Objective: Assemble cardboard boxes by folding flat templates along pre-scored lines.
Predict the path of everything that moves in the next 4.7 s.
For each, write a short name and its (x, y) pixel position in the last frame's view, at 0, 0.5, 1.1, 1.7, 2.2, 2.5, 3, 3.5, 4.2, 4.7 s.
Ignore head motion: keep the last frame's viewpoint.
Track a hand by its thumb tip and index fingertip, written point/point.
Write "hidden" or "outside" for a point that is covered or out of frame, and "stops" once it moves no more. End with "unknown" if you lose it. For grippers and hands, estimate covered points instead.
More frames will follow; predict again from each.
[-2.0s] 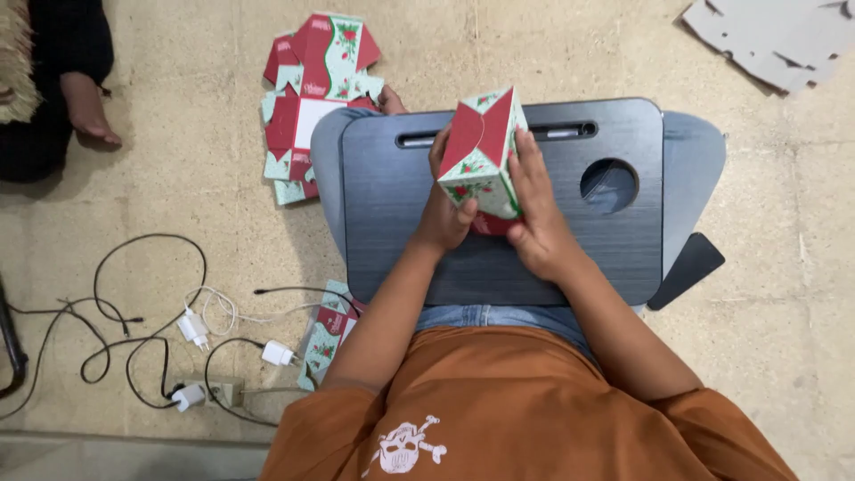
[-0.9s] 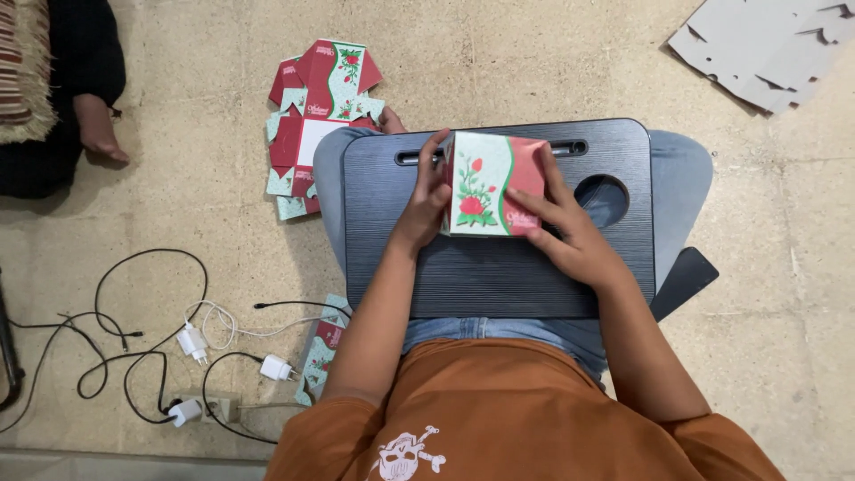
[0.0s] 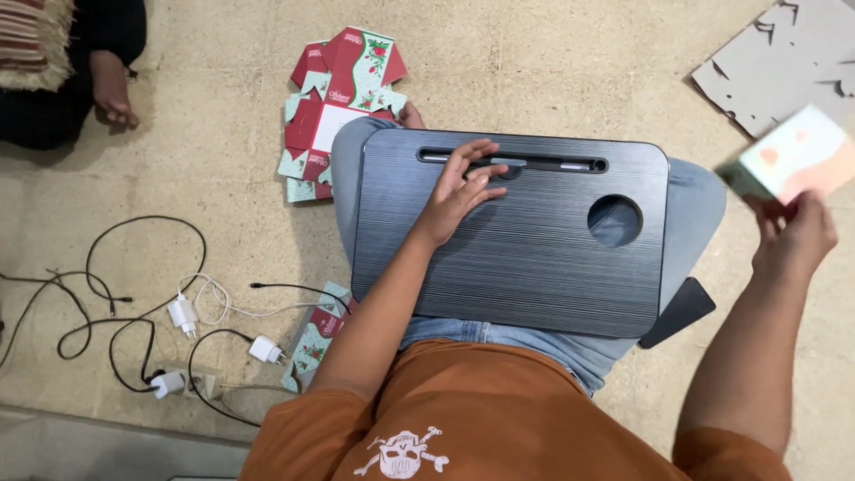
assembled red and green floral box: (791, 160) (754, 214) stops
floral box template with grey back: (338, 127) (338, 127) (338, 127) (331, 129) (323, 136) (322, 139) (305, 111) (291, 97) (405, 151) (494, 219)
left hand: (484, 177)/(489, 144) (458, 188)/(468, 175) (323, 148)/(309, 135) (322, 152)/(281, 163) (309, 163)/(287, 186) (292, 169)/(288, 172) (231, 121)/(225, 129) (188, 52)/(180, 46) (455, 190)/(463, 169) (579, 319)/(588, 303)
right hand: (796, 202)/(794, 210) (788, 253)/(804, 271) (629, 162)/(638, 144) (637, 157)/(643, 145) (642, 159)/(644, 146) (641, 160)/(644, 147) (642, 161)/(644, 148) (637, 160)/(639, 147) (638, 158)/(646, 145) (557, 207)/(581, 172)

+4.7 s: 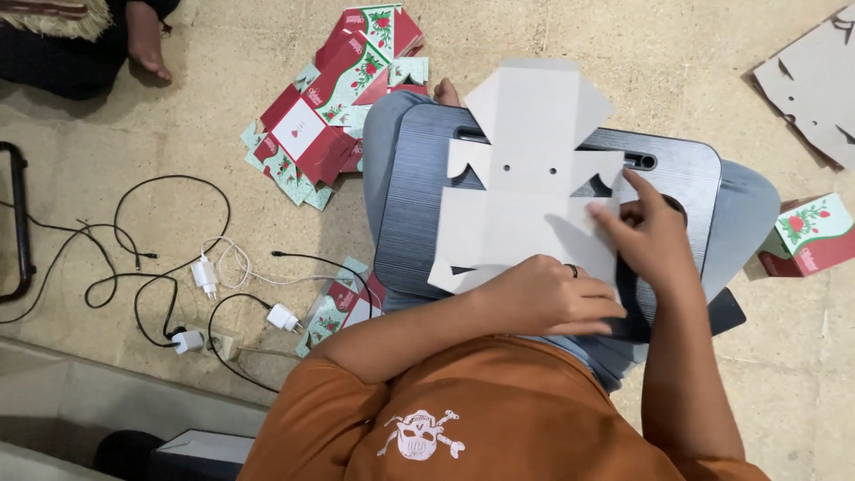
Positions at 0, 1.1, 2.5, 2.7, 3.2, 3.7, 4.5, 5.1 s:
floral box template with grey back: (526, 214) (519, 221) (521, 222) (520, 221) (516, 217) (521, 217) (515, 216) (514, 202)
bunch of flat floral box templates: (302, 128) (305, 120) (256, 7) (300, 18) (352, 84) (366, 95) stops
left hand: (608, 327)/(618, 310) (304, 156)/(293, 176) (298, 6)/outside (337, 67)/(339, 54) (356, 120)/(362, 121) (341, 153)/(346, 150) (531, 250)/(541, 230) (548, 216)/(551, 183)
right hand: (594, 207)/(622, 171) (594, 214)/(623, 177) (594, 214)/(621, 173) (594, 214)/(619, 174) (589, 209)/(616, 171) (597, 203)/(619, 171) (558, 155)/(543, 125) (621, 180)/(654, 116)

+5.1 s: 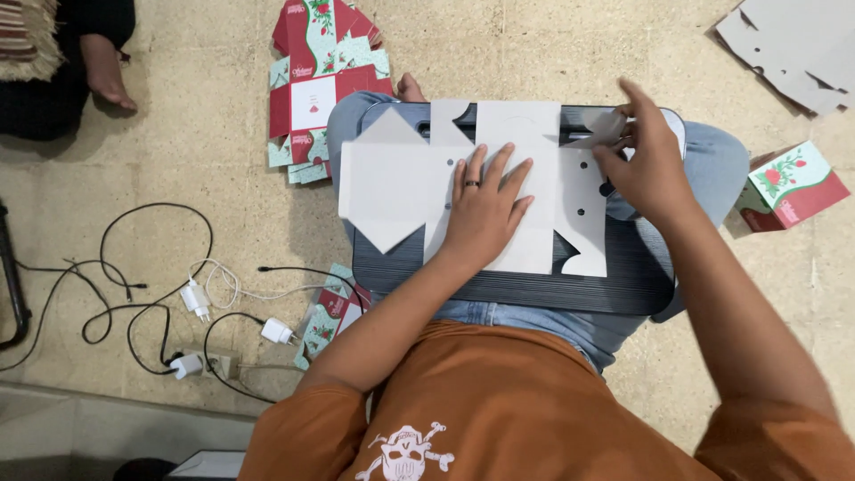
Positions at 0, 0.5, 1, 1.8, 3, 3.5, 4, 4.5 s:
left hand: (529, 197)/(529, 163) (559, 183)/(565, 156) (532, 177)/(530, 136) (425, 128)/(399, 102) (548, 170)/(553, 159) stops
right hand: (599, 151)/(624, 81) (600, 177)/(580, 154) (578, 153)/(612, 112) (573, 153)/(596, 126) (583, 145)/(597, 139) stops

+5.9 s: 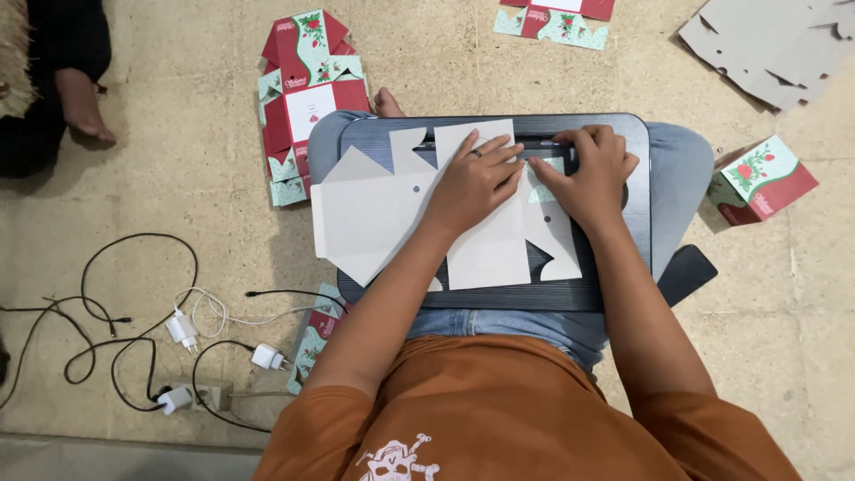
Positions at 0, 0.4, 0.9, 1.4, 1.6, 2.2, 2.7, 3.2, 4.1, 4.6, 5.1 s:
left hand: (522, 171)/(525, 164) (522, 167)/(525, 162) (524, 169)/(527, 163) (522, 168)/(524, 164) (523, 168)/(526, 162) (524, 167)/(527, 163) (524, 168)/(528, 165) (525, 168)/(529, 165) (518, 170)/(523, 166) (530, 182)/(525, 162) (546, 206)/(545, 177)
right hand: (538, 157)/(559, 143) (539, 151)/(561, 143) (549, 149)/(561, 143) (550, 152)/(559, 142) (555, 149)/(561, 143) (561, 148)/(566, 142) (563, 151)/(568, 144) (568, 158)/(572, 145) (578, 255)/(563, 237) (558, 219)/(578, 194) (542, 222)/(571, 204)

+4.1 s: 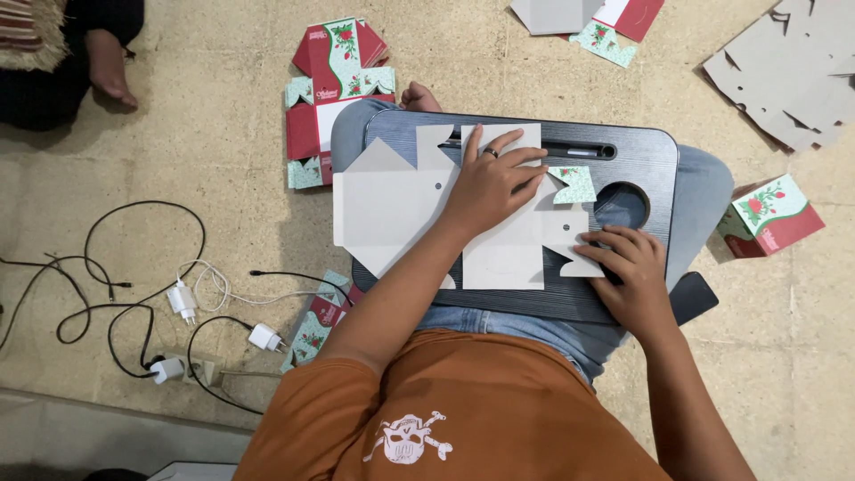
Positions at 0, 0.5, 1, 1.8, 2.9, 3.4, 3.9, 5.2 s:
floral box template with grey back: (484, 208) (489, 206) (487, 205) (486, 203) (490, 202) (489, 203) (487, 202) (504, 204)
left hand: (541, 178)/(546, 175) (551, 191)/(548, 172) (564, 217)/(566, 189) (562, 211)/(563, 186) (564, 203)/(566, 187) (562, 203)/(564, 185) (561, 203)/(562, 187) (510, 156)/(519, 133)
right hand: (590, 269)/(576, 250) (575, 231)/(597, 209) (558, 232)/(589, 218) (555, 231)/(597, 204) (560, 235)/(595, 205) (544, 230)/(590, 208) (566, 225)/(590, 207) (628, 177)/(639, 145)

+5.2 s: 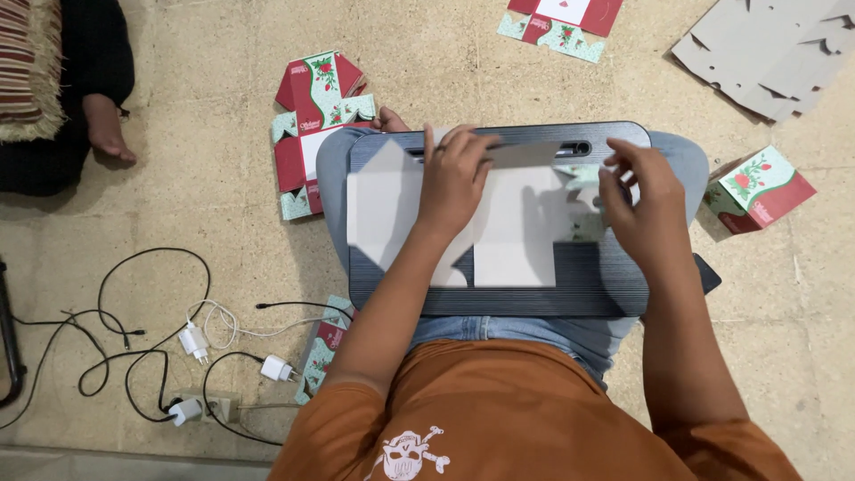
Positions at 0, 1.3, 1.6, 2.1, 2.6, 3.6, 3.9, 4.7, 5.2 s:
left hand: (488, 166)/(493, 143) (510, 178)/(511, 164) (510, 179)/(512, 164) (506, 179)/(512, 163) (503, 180)/(509, 163) (505, 190)/(499, 155) (507, 188)/(503, 161) (506, 185)/(510, 161) (509, 181)/(509, 161)
right hand: (603, 173)/(608, 141) (601, 206)/(594, 171) (585, 190)/(564, 173) (542, 161)/(560, 162) (543, 159)/(564, 161) (542, 155)/(562, 149) (524, 155)/(560, 154) (518, 152)/(558, 153) (531, 165)/(558, 153)

